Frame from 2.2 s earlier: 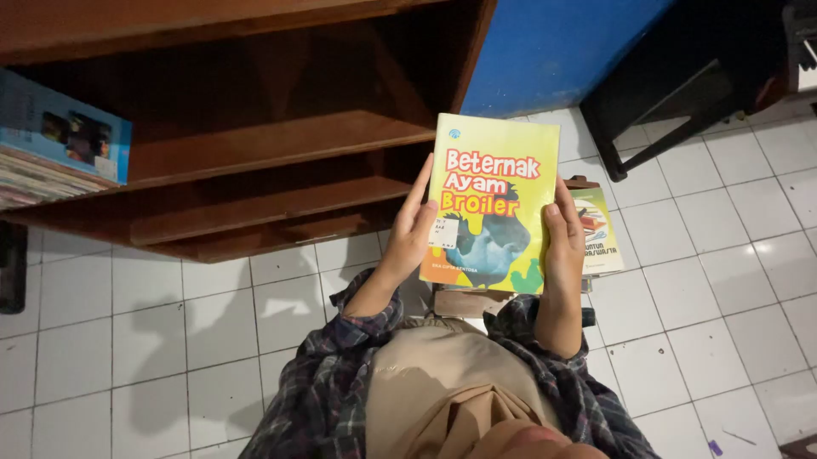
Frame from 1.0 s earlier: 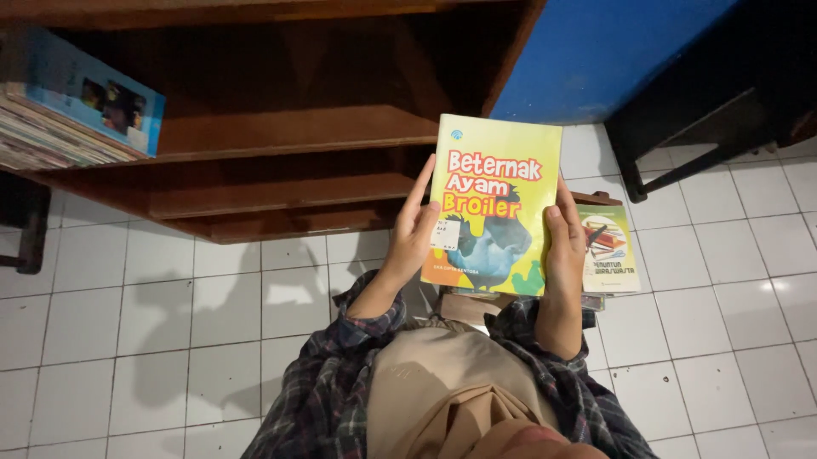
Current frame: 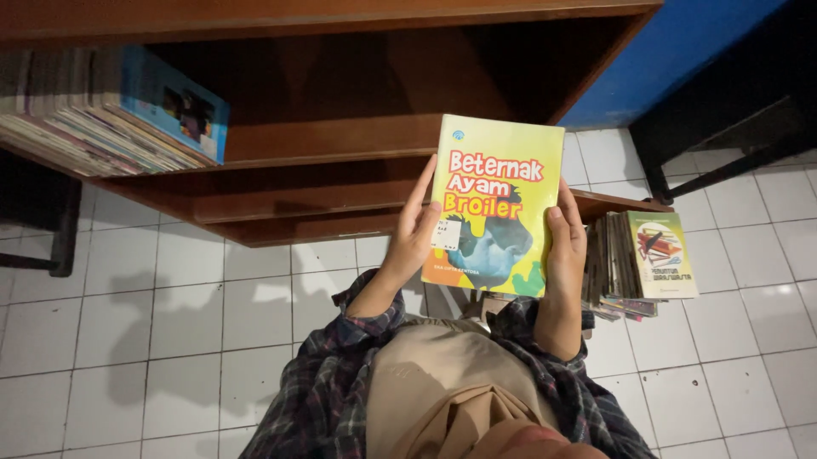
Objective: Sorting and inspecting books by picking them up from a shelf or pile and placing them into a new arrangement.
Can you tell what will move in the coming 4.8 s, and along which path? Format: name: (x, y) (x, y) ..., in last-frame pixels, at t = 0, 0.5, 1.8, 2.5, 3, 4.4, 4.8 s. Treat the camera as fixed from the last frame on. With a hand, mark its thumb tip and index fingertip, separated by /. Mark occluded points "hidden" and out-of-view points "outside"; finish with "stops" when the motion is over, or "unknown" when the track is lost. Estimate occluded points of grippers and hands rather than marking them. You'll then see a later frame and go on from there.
yellow Beternak Ayam Broiler book: (494, 205) (489, 210) (482, 193) (485, 185) (467, 188) (407, 192) (426, 162)
left hand: (437, 205)/(432, 161) (432, 207)/(427, 162) (424, 199)/(416, 156) (427, 192)/(417, 150) (411, 194)/(402, 151) (355, 199)/(346, 156) (372, 175)/(359, 132)
right hand: (557, 208)/(561, 180) (554, 214)/(560, 188) (542, 192)/(544, 163) (543, 186)/(544, 157) (531, 188)/(531, 160) (479, 189)/(479, 160) (493, 160)/(492, 132)

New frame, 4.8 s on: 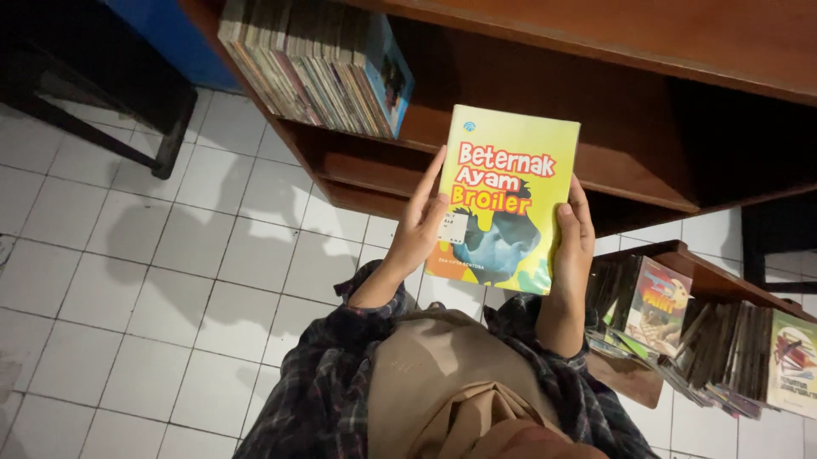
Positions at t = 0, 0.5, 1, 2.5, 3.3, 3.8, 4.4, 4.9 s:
yellow Beternak Ayam Broiler book: (503, 198) (535, 135) (465, 47) (418, 19) outside stops
left hand: (444, 196)/(441, 149) (452, 160)/(456, 118) (427, 108)/(415, 89) (408, 82)/(403, 81) (404, 107)/(414, 83) (406, 106)/(414, 75) (389, 115)/(412, 85) (415, 140)/(442, 117)
right hand: (569, 207)/(575, 176) (569, 161)/(566, 138) (489, 58)/(489, 53) (422, 17)/(431, 5) (487, 88)/(456, 75) (506, 90)/(471, 76) (498, 125)/(470, 100) (518, 171)/(494, 141)

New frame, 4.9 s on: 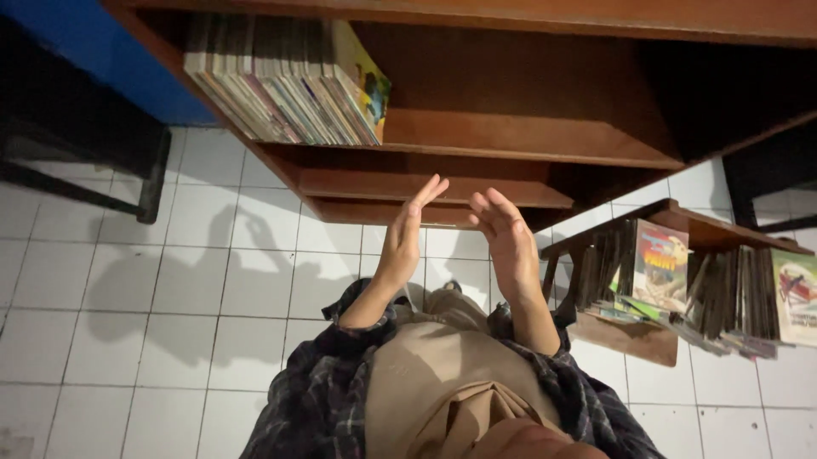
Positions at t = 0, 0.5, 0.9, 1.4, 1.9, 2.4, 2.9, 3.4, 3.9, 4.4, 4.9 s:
left hand: (416, 205)/(439, 177) (447, 216)/(474, 190) (468, 218)/(493, 190) (498, 216)/(522, 189) (524, 223)/(551, 195) (528, 217)/(555, 191) (522, 213)/(550, 189) (527, 208)/(559, 188) (544, 210)/(576, 189) (573, 216)/(606, 195) (596, 213)/(631, 194)
right hand: (521, 222)/(492, 190) (549, 247)/(520, 213) (568, 252)/(539, 216) (602, 247)/(569, 212) (631, 251)/(593, 215) (639, 249)/(601, 213) (629, 245)/(599, 209) (634, 251)/(605, 214) (655, 251)/(627, 214) (689, 253)/(655, 216) (706, 252)/(674, 216)

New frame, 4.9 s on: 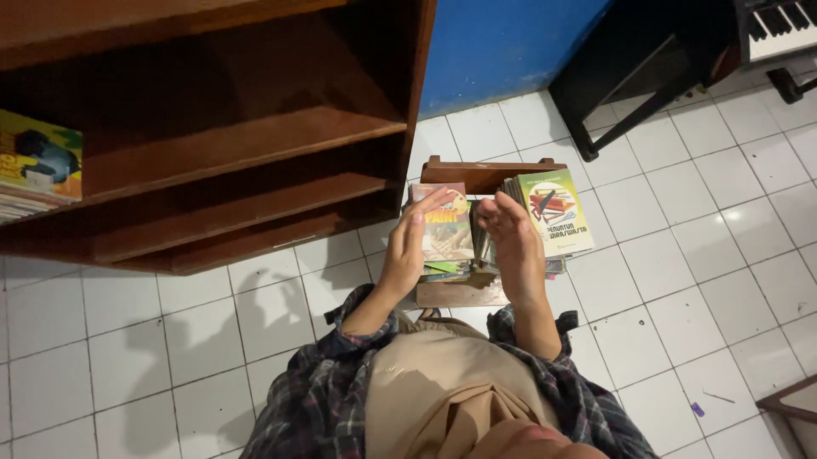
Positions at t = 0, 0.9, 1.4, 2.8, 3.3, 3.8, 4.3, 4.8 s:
green and cream Penuntun Wiraswasta book: (555, 213) (555, 213) (480, 203) (500, 166) (504, 177) (496, 188) stops
left hand: (420, 214)/(447, 187) (457, 193)/(485, 174) (452, 217)/(455, 201) (465, 173)/(452, 138) (455, 189)/(444, 142) (447, 197)/(433, 152) (444, 198)/(432, 153) (445, 195)/(432, 146)
right hand: (527, 222)/(500, 194) (562, 209)/(541, 181) (504, 198)/(519, 179) (536, 178)/(547, 153) (553, 189)/(564, 156) stops

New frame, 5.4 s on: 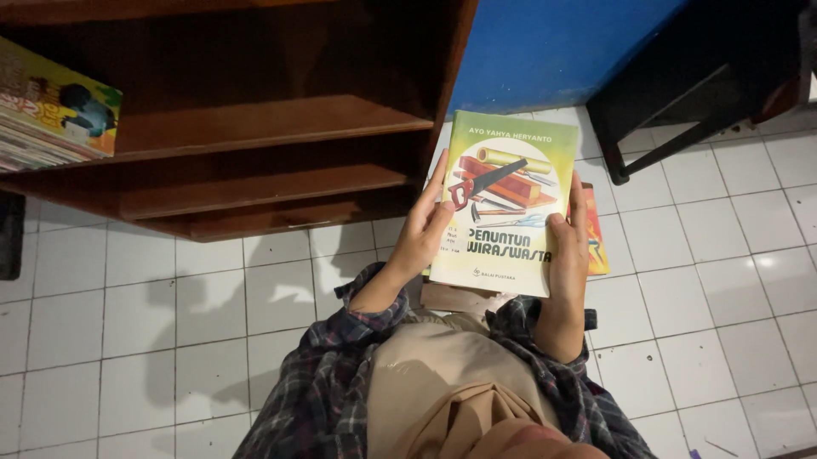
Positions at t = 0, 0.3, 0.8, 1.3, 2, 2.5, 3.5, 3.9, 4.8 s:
green and cream Penuntun Wiraswasta book: (504, 204) (501, 206) (493, 204) (481, 201) (451, 193) (432, 190) (411, 190) (416, 182) (433, 170)
left hand: (445, 205)/(438, 154) (446, 207)/(440, 155) (436, 207)/(427, 155) (427, 208)/(412, 155) (399, 205)/(384, 155) (377, 200)/(364, 150) (355, 201)/(342, 150) (359, 194)/(344, 143) (383, 188)/(359, 140)
right hand: (563, 216)/(580, 178) (559, 218)/(574, 179) (550, 216)/(566, 178) (539, 207)/(552, 168) (506, 199)/(518, 160) (484, 198)/(498, 157) (468, 197)/(483, 158) (471, 186)/(484, 146) (485, 168)/(491, 128)

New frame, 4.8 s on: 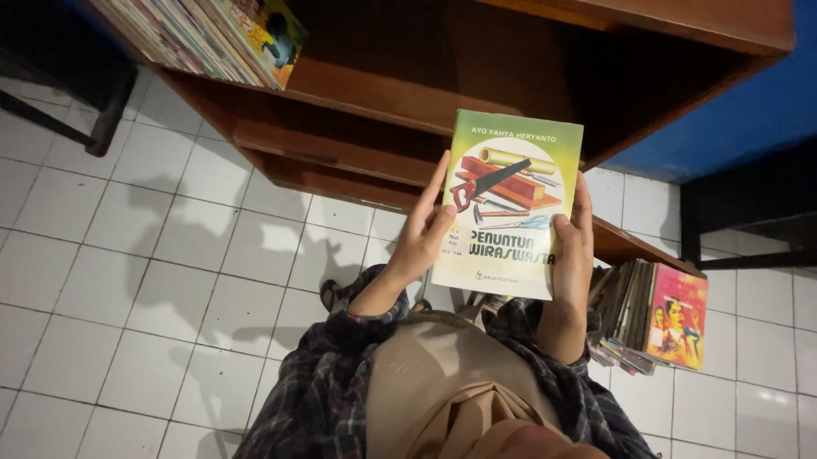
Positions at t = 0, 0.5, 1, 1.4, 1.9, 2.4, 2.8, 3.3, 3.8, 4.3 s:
green and cream Penuntun Wiraswasta book: (507, 204) (495, 205) (467, 211) (452, 222) (452, 214) (460, 188) (448, 164) (393, 100) (363, 44) (334, 30)
left hand: (453, 209)/(443, 155) (440, 209)/(431, 154) (410, 215)/(403, 160) (394, 224)/(390, 170) (397, 216)/(390, 163) (407, 196)/(393, 145) (394, 175)/(384, 126) (359, 133)/(334, 94) (346, 76)/(340, 71) (321, 54)/(319, 55)
right hand: (562, 216)/(580, 176) (548, 220)/(567, 178) (521, 227)/(543, 185) (502, 240)/(524, 197) (504, 227)/(525, 186) (513, 196)/(529, 154) (500, 167)/(508, 128) (432, 90)/(432, 70) (383, 15)/(383, 10) (354, 2)/outside

